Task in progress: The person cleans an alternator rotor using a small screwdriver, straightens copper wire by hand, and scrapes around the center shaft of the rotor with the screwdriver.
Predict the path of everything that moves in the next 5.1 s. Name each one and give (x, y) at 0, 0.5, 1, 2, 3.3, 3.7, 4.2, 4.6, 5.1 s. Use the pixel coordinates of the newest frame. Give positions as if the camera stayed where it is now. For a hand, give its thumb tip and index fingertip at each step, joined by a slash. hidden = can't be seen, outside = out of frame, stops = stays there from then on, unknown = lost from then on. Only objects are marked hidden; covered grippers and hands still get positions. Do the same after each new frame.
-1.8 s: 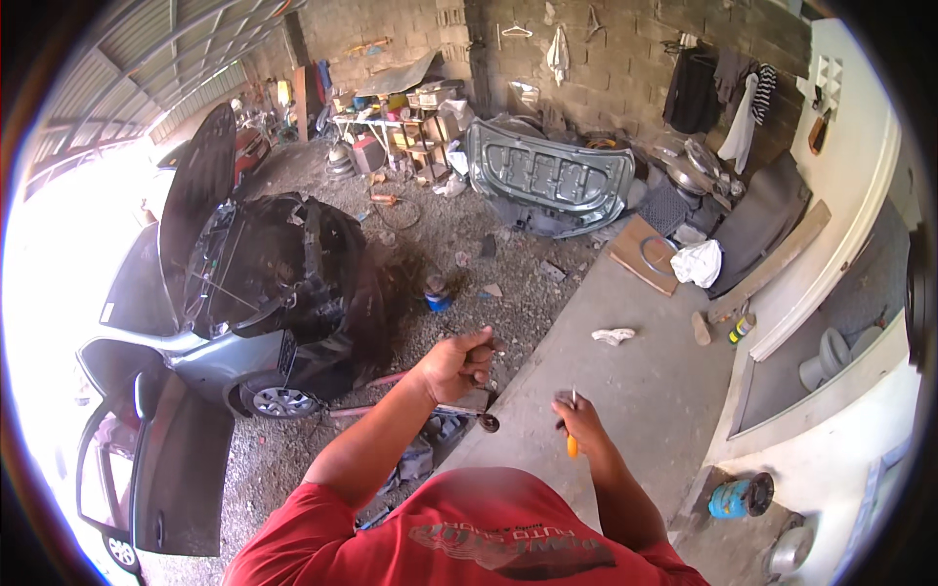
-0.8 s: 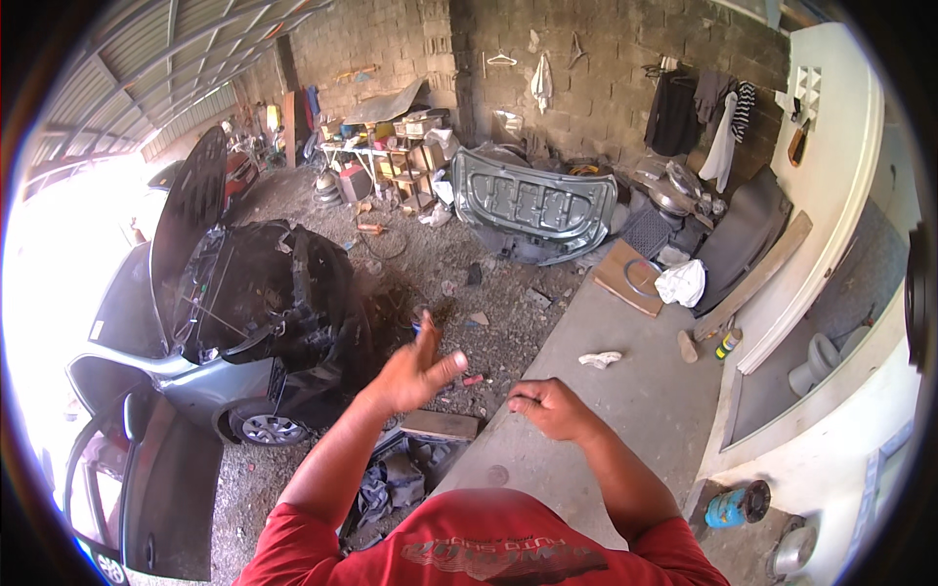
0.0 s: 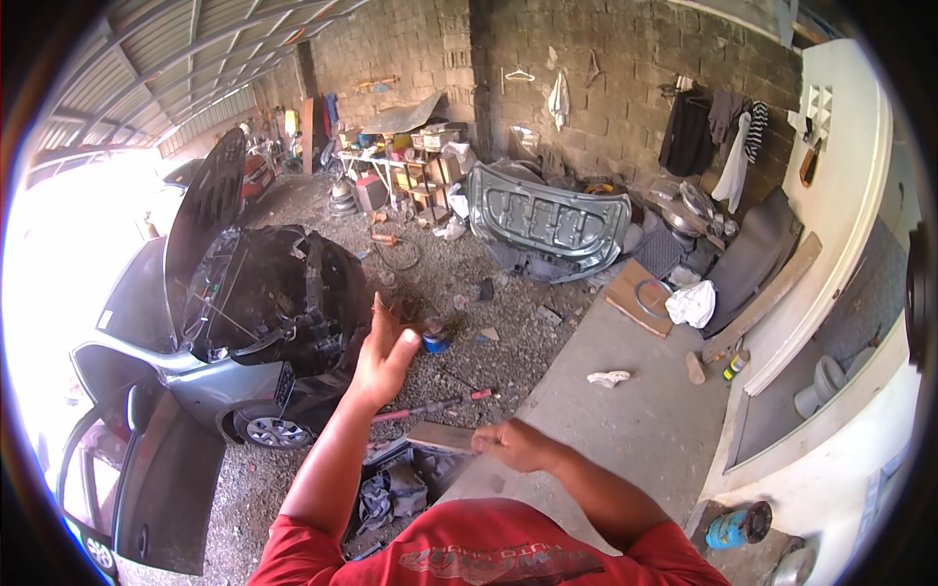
yellow-handled screwdriver: (509, 427) (515, 420) (547, 327) hidden hidden hidden (466, 440) (459, 436) (450, 432)
copper-wound alternator rotor: (494, 482) (506, 480) (509, 481) (532, 505) (514, 483) (494, 480) (490, 493) stops
coil of copper wire: (381, 308) (442, 334) (489, 410) (276, 222) (442, 415) (437, 400) (416, 397) (425, 421) (428, 427)
left hand: (408, 335)/(394, 300) (331, 351)/(466, 326) (461, 443)/(490, 417) (264, 293)/(289, 210) (367, 424)/(449, 441) (355, 420)/(445, 398) (394, 402)/(434, 416) (436, 423)/(449, 446) (406, 422)/(426, 450)
right hand: (475, 441)/(477, 447) (482, 401)/(482, 416) (528, 346)/(541, 356) (489, 407)/(494, 419) (481, 395)/(483, 395) (465, 412)/(469, 407) (452, 441)/(455, 437) (457, 421)/(440, 392) (436, 445)/(417, 424)

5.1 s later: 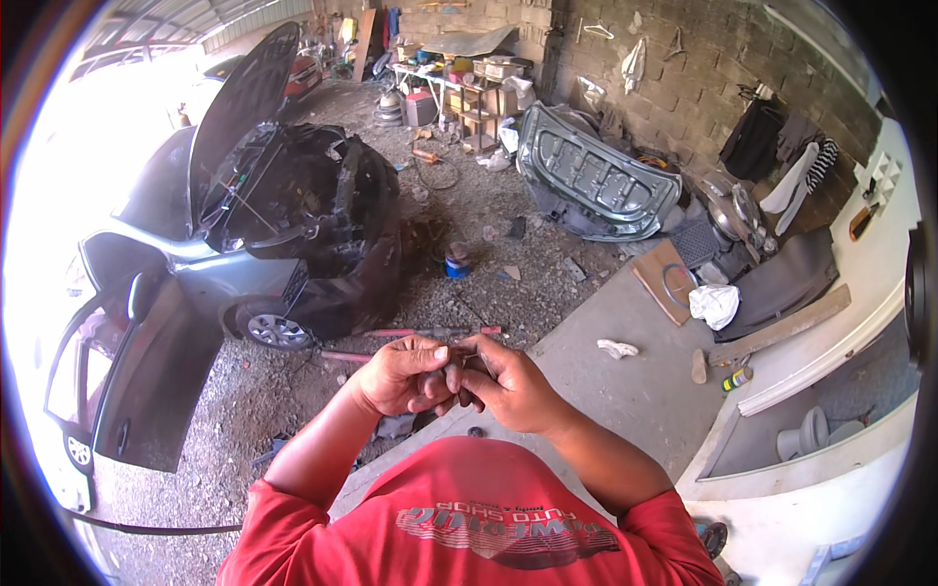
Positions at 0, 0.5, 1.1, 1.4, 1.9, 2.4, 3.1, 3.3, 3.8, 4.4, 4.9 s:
yellow-handled screwdriver: (481, 366) (490, 369) (459, 393) (408, 405) (297, 388) (294, 318) (454, 395) (429, 413) (361, 460) hidden hidden
coil of copper wire: (459, 356) (471, 360) (437, 380) (397, 407) (293, 392) (286, 325) (220, 240) hidden hidden hidden hidden
left hand: (437, 345)/(451, 382) (481, 362)/(478, 376) (443, 387)/(446, 379) (405, 432)/(406, 403) (301, 411)/(301, 415) (288, 338)/(295, 344) (222, 247)/(221, 249) (219, 229)/(219, 228) (219, 222)/(217, 218) (270, 386)/(271, 378) (294, 399)/(297, 371)
right hand: (462, 377)/(446, 350) (466, 367)/(459, 372) (437, 389)/(446, 399) (398, 422)/(405, 414) (295, 391)/(284, 380) (287, 324)/(287, 320) (445, 392)/(451, 394) (398, 454)/(399, 454) (367, 434)/(374, 447) (393, 457)/(404, 468) (468, 435)/(489, 441)

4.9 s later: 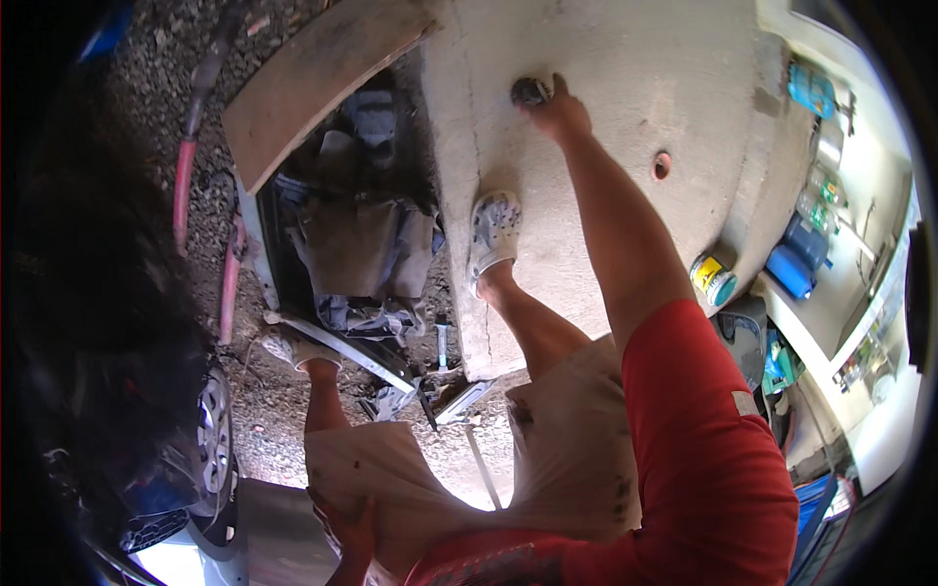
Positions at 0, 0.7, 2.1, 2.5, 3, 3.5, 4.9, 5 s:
copper-wound alternator rotor: (529, 94) outside outside outside outside outside outside outside
left hand: (375, 503)/(307, 488) outside/(346, 574) unknown
right hand: (520, 111)/(556, 82) outside unknown

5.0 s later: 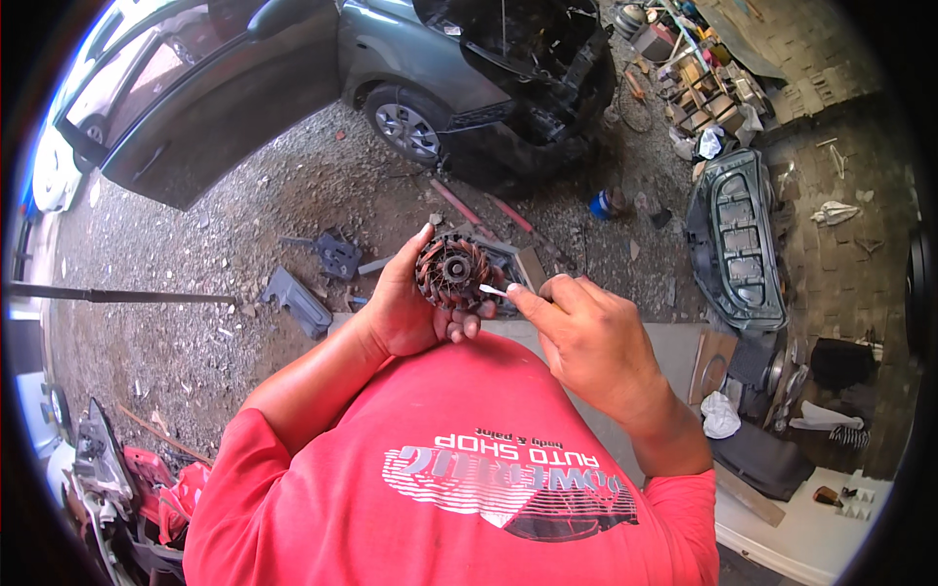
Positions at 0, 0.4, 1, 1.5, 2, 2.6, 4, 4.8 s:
yellow-handled screwdriver: (503, 294) (497, 288) (490, 300) (496, 302) (497, 307) (504, 316) (453, 236) (498, 227)
copper-wound alternator rotor: (453, 271) (451, 269) (447, 265) (455, 259) (464, 263) (465, 266) (436, 201) (451, 206)
left hand: (423, 221)/(498, 273) (419, 219)/(495, 269) (416, 215)/(494, 262) (416, 218)/(486, 245) (420, 227)/(485, 241) (424, 234)/(487, 240) (386, 164)/(436, 158) (395, 167)/(469, 163)
right hand: (549, 324)/(526, 292) (545, 320)/(523, 287) (528, 329)/(510, 295) (505, 331)/(495, 286) (502, 331)/(496, 285) (501, 331)/(493, 288) (459, 267)/(468, 246) (492, 227)/(481, 196)

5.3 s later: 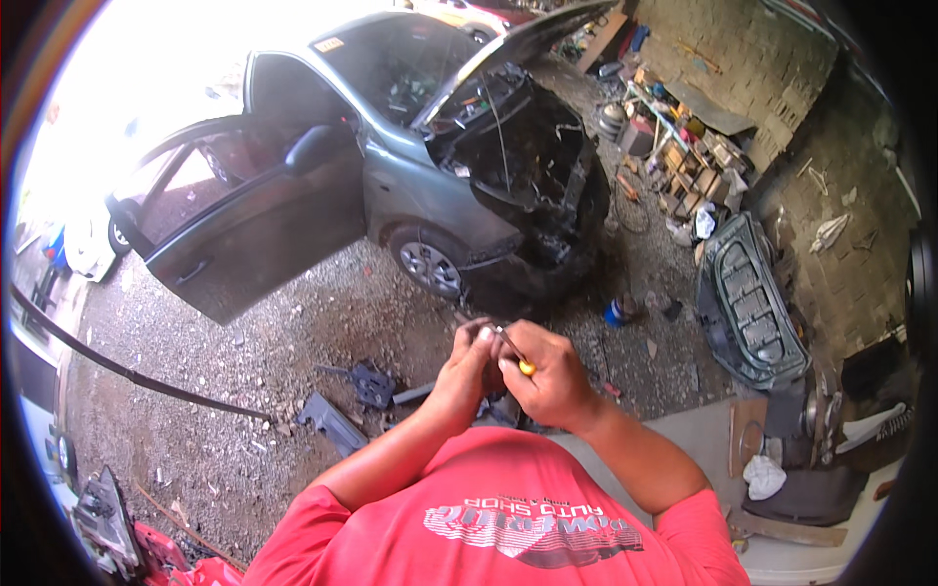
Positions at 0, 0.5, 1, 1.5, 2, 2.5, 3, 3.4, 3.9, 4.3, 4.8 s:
yellow-handled screwdriver: (517, 355) (572, 365) (594, 344) (465, 330) (487, 300) (494, 309) (498, 287) (430, 321) (450, 295) (454, 298) (462, 330)
copper-wound alternator rotor: (491, 366) (511, 384) (475, 374) (435, 363) (450, 378) (447, 354) (409, 373) (507, 323) (427, 316) (423, 351) (413, 354)
coil of copper wire: hidden (514, 353) (552, 335) (486, 236) (412, 304) (427, 219) (414, 304) (413, 309) (412, 315) (411, 320) (414, 273)
left hand: (480, 331)/(492, 325) (512, 361)/(525, 361) (554, 349)/(556, 358) (481, 243)/(486, 259) (404, 304)/(407, 313) (421, 238)/(434, 209) (382, 304)/(418, 293) (307, 185)/(329, 149) (375, 219)/(385, 206) (378, 315)/(403, 324) (389, 222)/(426, 222)
right hand: (508, 360)/(507, 356) (546, 358)/(551, 357) (579, 322)/(579, 320) (444, 328)/(437, 331) (461, 315)/(464, 324) (463, 291)/(459, 306) (464, 287)/(466, 299) (408, 309)/(403, 321) (423, 286)/(425, 297) (421, 307)/(432, 327) (425, 333)/(428, 346)

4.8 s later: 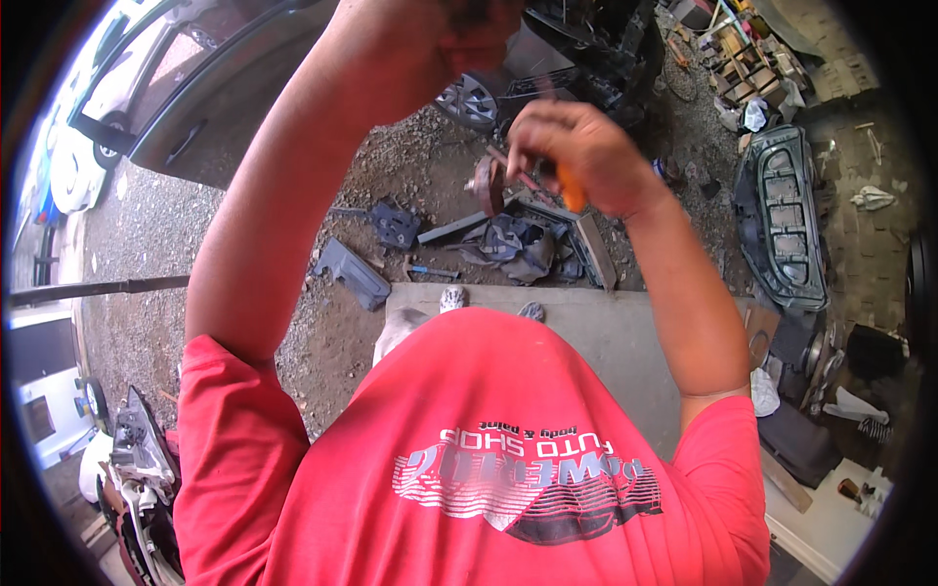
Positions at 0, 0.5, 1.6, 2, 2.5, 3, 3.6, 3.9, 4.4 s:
yellow-handled screwdriver: (563, 158) (622, 173) (614, 242) (564, 178) (630, 171) (540, 153) (537, 163) (537, 94) (561, 121)
copper-wound alternator rotor: (488, 186) (502, 185) (489, 194) (523, 235) (544, 235) (513, 224) (465, 209) (507, 195) (552, 188)
coil of copper wire: (504, 70) (497, 32) outside outside outside outside (456, 29) (456, 52) outside
left hand: outside (497, 69)/(521, 76) (586, 29)/(591, 6) unknown
right hand: (510, 156)/(509, 176) (595, 141)/(583, 136) (595, 217)/(588, 213) (537, 185)/(529, 167) (600, 148)/(591, 163) (522, 165)/(517, 176) (493, 122)/(496, 149) (515, 84)/(520, 109) (528, 96)/(522, 118)

